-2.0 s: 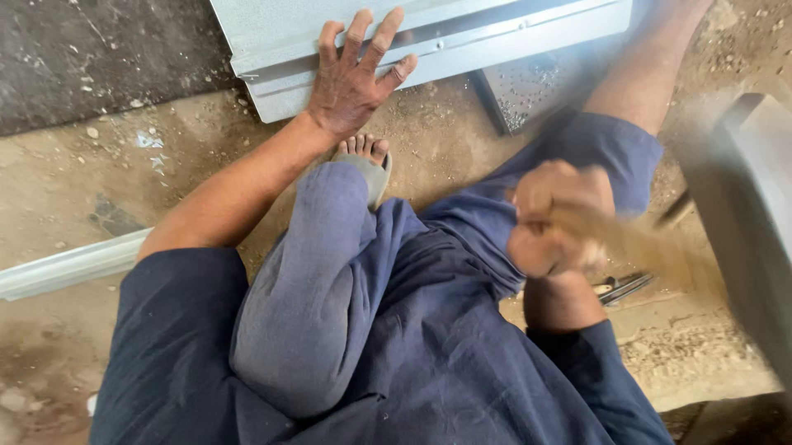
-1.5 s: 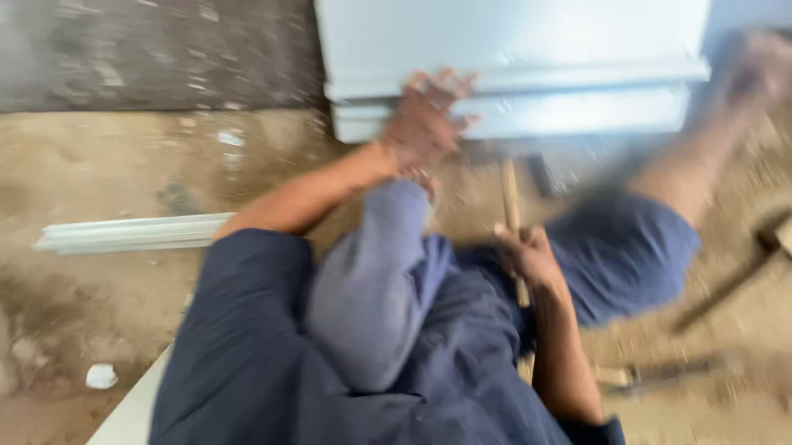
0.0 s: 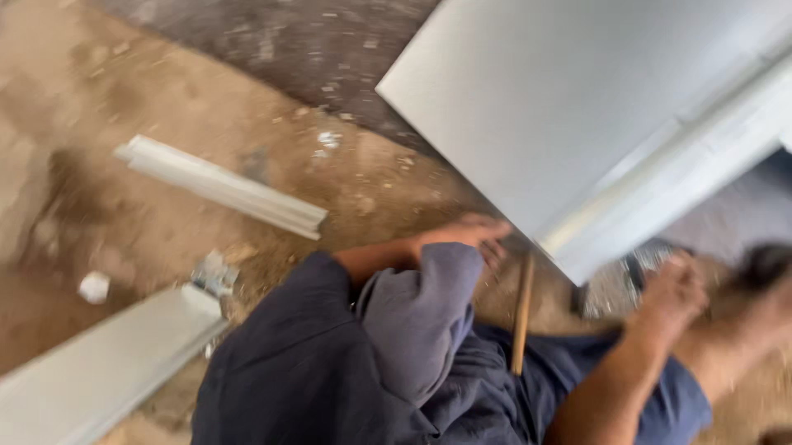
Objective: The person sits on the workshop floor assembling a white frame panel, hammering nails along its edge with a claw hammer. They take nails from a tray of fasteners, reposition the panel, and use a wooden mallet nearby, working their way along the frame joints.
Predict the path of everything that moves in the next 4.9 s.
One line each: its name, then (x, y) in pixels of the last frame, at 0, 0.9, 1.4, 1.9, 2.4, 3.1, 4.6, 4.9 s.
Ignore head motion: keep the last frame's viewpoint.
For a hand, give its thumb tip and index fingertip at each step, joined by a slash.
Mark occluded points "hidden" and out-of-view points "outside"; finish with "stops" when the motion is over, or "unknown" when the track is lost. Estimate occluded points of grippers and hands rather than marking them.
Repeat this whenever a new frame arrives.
galvanized sheet metal panel with ribbed edge: (594, 111) (509, 149) (515, 160) (515, 160) (515, 160) (505, 138) (503, 144) (504, 147)
steel hammer with wooden handle: (523, 303) (523, 303) (523, 303) (523, 303) (523, 303) (523, 303) (625, 284) (640, 262)
short dark metal punch: hidden (640, 292) (641, 292) (642, 296) (643, 300) (615, 310) stops
left hand: (506, 221)/(508, 228) (426, 177)/(431, 195) (486, 246)/(488, 246) (490, 253)/(493, 248) (522, 258)/(549, 240) (545, 228)/(580, 254) (542, 235)/(578, 260) (544, 242)/(579, 264)
right hand: (678, 256)/(682, 248) (594, 259)/(599, 265) (633, 299)/(652, 294) (644, 281)/(661, 274) (634, 290)/(637, 298) (560, 280)/(561, 276) (599, 328)/(578, 334) (611, 304)/(595, 311)

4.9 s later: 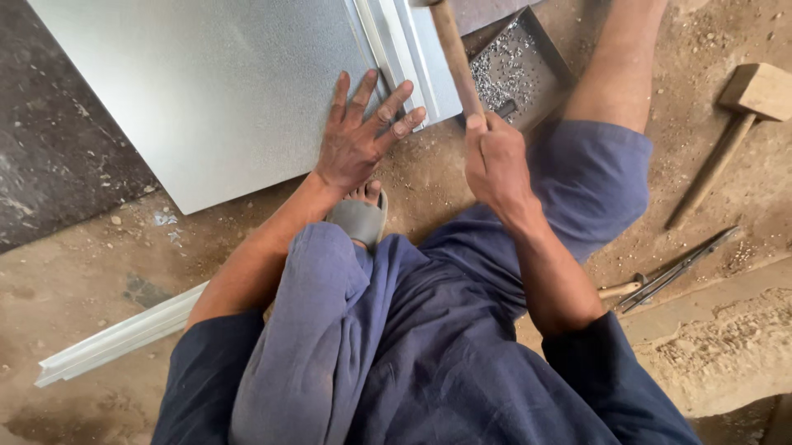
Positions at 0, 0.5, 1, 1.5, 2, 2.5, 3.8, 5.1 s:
galvanized sheet metal panel with ribbed edge: (245, 80) (250, 102) (244, 97) (244, 93) (243, 99) (269, 97) (271, 98) (261, 96)
steel hammer with wooden handle: (458, 64) (489, 90) (483, 77) (482, 53) (478, 101) (437, 201) (437, 201) (469, 139)
left hand: (388, 120)/(424, 113) (396, 125)/(425, 111) (385, 117)/(425, 111) (384, 117)/(427, 110) (385, 115)/(427, 107) (374, 119)/(411, 121) (392, 126)/(415, 126) (390, 127)/(416, 128)
right hand: (470, 127)/(470, 142) (475, 134)/(472, 148) (490, 137)/(479, 177) (491, 114)/(490, 129) (482, 150)/(487, 178) (459, 173)/(473, 171) (437, 156)/(438, 146) (483, 186)/(481, 196)

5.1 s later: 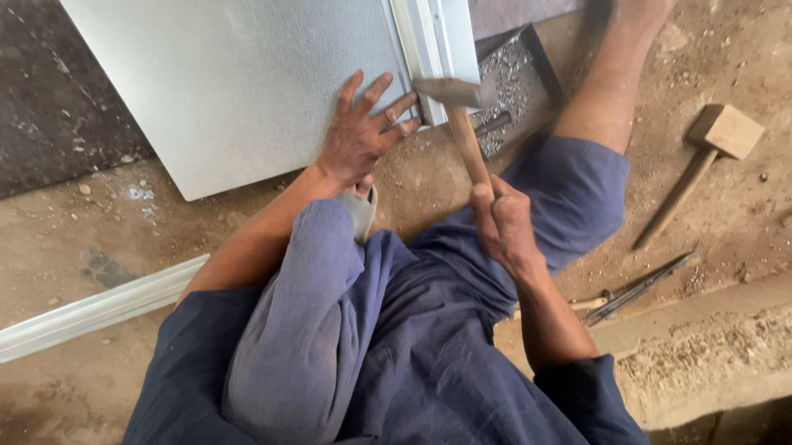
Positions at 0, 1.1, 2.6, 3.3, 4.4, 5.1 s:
galvanized sheet metal panel with ribbed edge: (270, 77) (271, 93) (277, 80) (281, 92) (262, 82) (274, 86)
steel hammer with wooden handle: (468, 142) (461, 72) (443, 71) (450, 80) (426, 198) (431, 205)
left hand: (392, 124)/(416, 128) (392, 152)/(418, 126) (393, 141)/(415, 127) (398, 136)/(414, 126) (363, 101)/(402, 89) (364, 104)/(405, 96)
right hand: (478, 187)/(474, 198) (465, 130)/(463, 133) (458, 126)/(460, 139) (458, 125)/(458, 134) (426, 218)/(442, 222) (485, 112)/(490, 114)

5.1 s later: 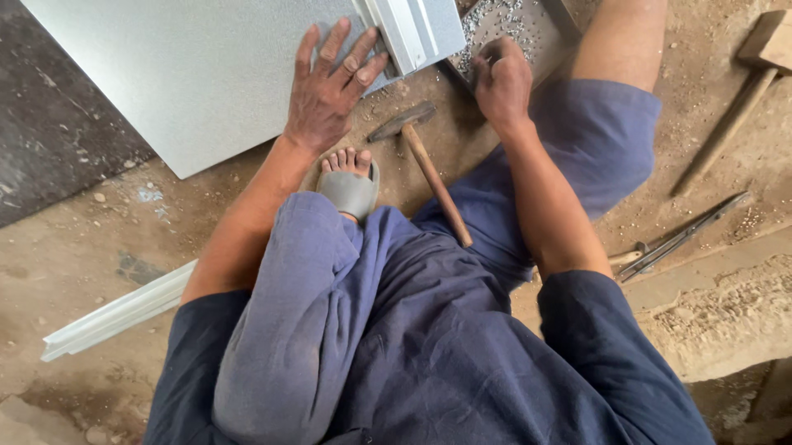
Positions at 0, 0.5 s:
right hand: (481, 58)/(487, 58) (430, 96)/(429, 89)

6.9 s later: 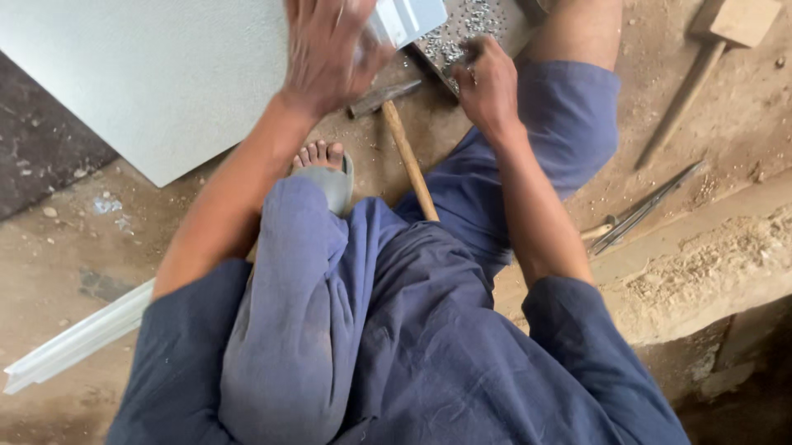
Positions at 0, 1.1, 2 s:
galvanized sheet metal panel with ribbed edge: (198, 64) (165, 60) (169, 67)
left hand: (393, 42)/outside (317, 53)/(358, 43) (301, 45)/(365, 28)
right hand: (457, 68)/(466, 49) (403, 79)/(404, 69) (388, 55)/(386, 46)

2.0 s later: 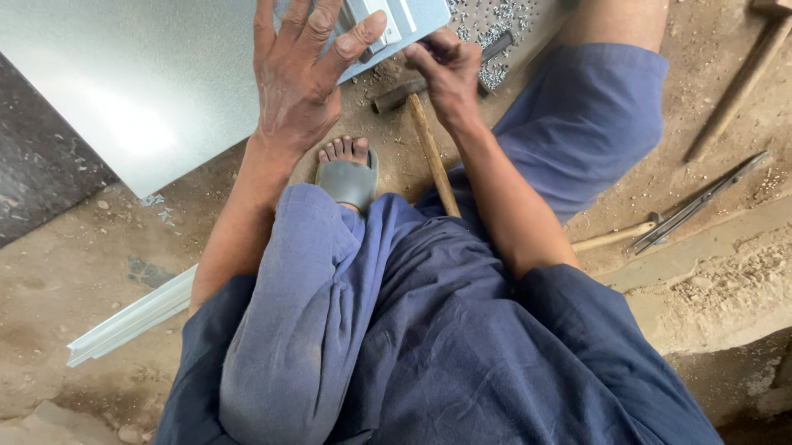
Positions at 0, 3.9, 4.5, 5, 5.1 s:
galvanized sheet metal panel with ribbed edge: (198, 68) hidden hidden (209, 38) (209, 38)
steel hammer with wooden handle: (429, 146) (477, 80) (451, 94) (416, 145) (417, 153)
right hand: (410, 46)/(409, 38) (474, 137)/(485, 140) (466, 125)/(471, 155) (410, 127)/(420, 107) (397, 115)/(399, 100)

